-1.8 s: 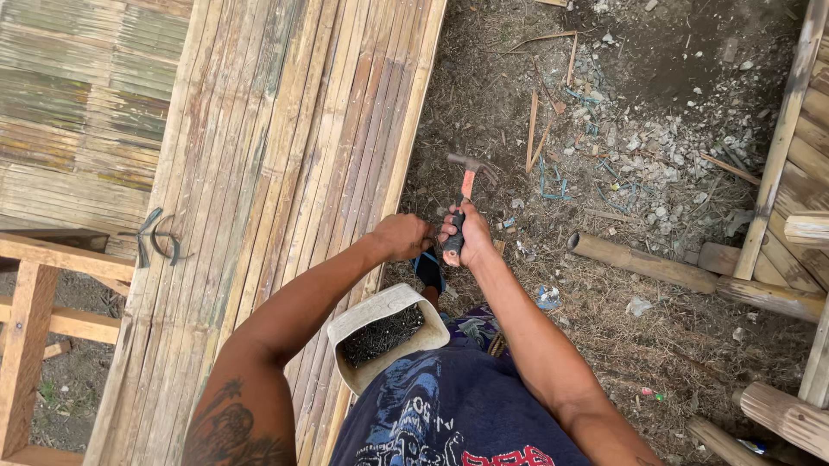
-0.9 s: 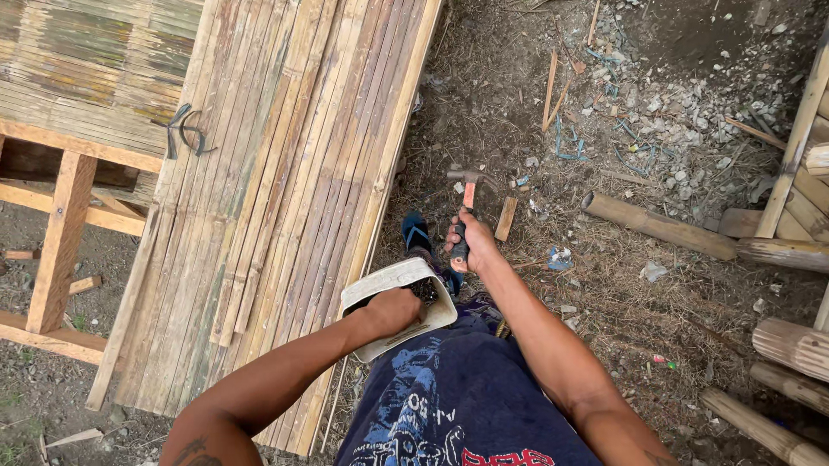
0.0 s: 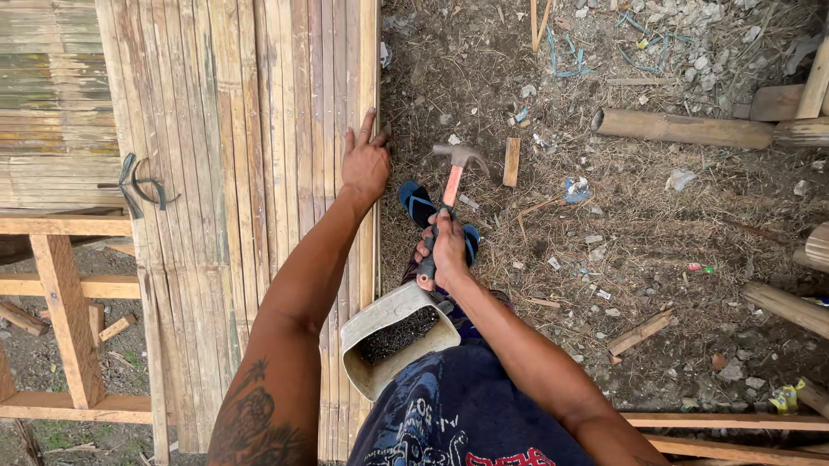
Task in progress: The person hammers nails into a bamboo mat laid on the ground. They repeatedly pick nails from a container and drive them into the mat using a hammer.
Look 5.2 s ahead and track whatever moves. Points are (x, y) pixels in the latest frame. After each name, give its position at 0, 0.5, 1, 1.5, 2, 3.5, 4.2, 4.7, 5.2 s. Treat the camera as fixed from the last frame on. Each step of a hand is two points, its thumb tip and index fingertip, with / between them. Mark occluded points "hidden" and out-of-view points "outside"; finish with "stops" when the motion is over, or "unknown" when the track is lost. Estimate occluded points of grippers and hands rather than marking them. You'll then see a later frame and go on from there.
claw hammer with orange and black handle: (447, 207) (453, 193) (456, 194) (405, 208) (420, 200) (428, 286) (428, 265) (426, 291) (403, 280)
left hand: (379, 158)/(381, 157) (388, 166)/(399, 150) (394, 237)/(363, 243) (390, 245)/(372, 242) (390, 252)/(387, 249) (367, 250)/(369, 247) (359, 233)/(355, 239) (370, 330)/(364, 302) (361, 323)/(366, 298)
right hand: (442, 208)/(432, 220) (455, 194)/(445, 205) (447, 195)/(434, 205) (416, 207)/(408, 219) (421, 200)/(413, 214) (423, 285)/(420, 299) (421, 272)/(413, 281) (423, 290)/(417, 300) (400, 293)/(394, 304)

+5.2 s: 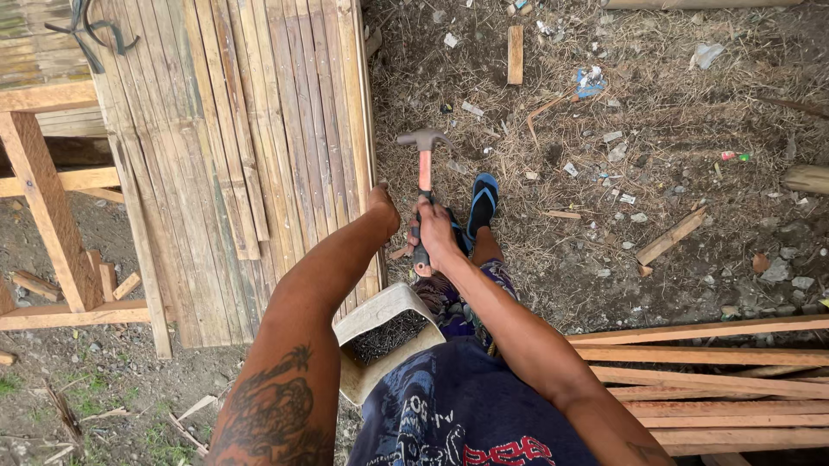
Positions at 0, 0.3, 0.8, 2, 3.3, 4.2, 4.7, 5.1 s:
claw hammer with orange and black handle: (425, 194) (420, 196) (408, 206) (458, 240) (433, 274) (455, 284) (424, 279) (462, 262)
left hand: (382, 248)/(386, 224) (385, 245)/(388, 222) (391, 235)/(390, 209) (416, 371)/(415, 355) (376, 226)/(372, 231) (393, 223)/(371, 234) (398, 215)/(372, 228) (398, 212)/(380, 213)
right hand: (423, 208)/(416, 222) (418, 211)/(411, 222) (422, 204)/(415, 215) (457, 240)/(451, 252) (433, 279)/(426, 291) (445, 288)/(434, 295) (427, 283)/(418, 293) (450, 268)/(439, 276)

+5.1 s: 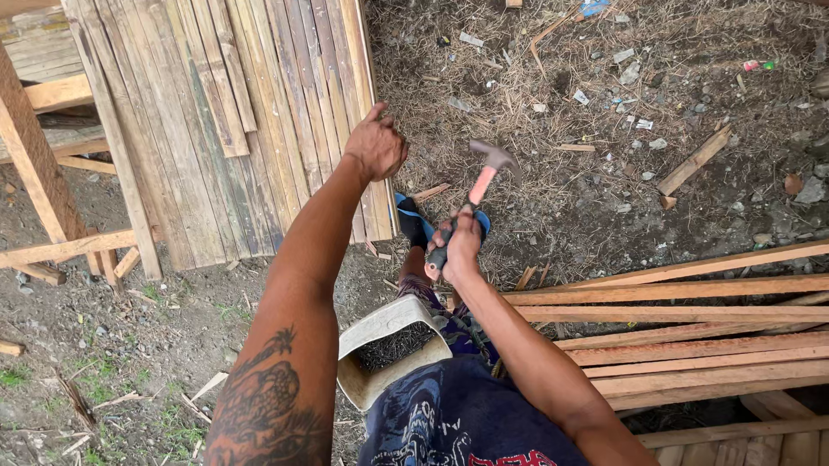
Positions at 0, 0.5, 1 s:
claw hammer with orange and black handle: (471, 205) (428, 214) (420, 84)
left hand: (403, 150)/(384, 153) (405, 145)/(411, 114) (405, 99)/(410, 83)
right hand: (459, 210)/(447, 220) (426, 217)/(420, 231) (426, 138)/(432, 70)

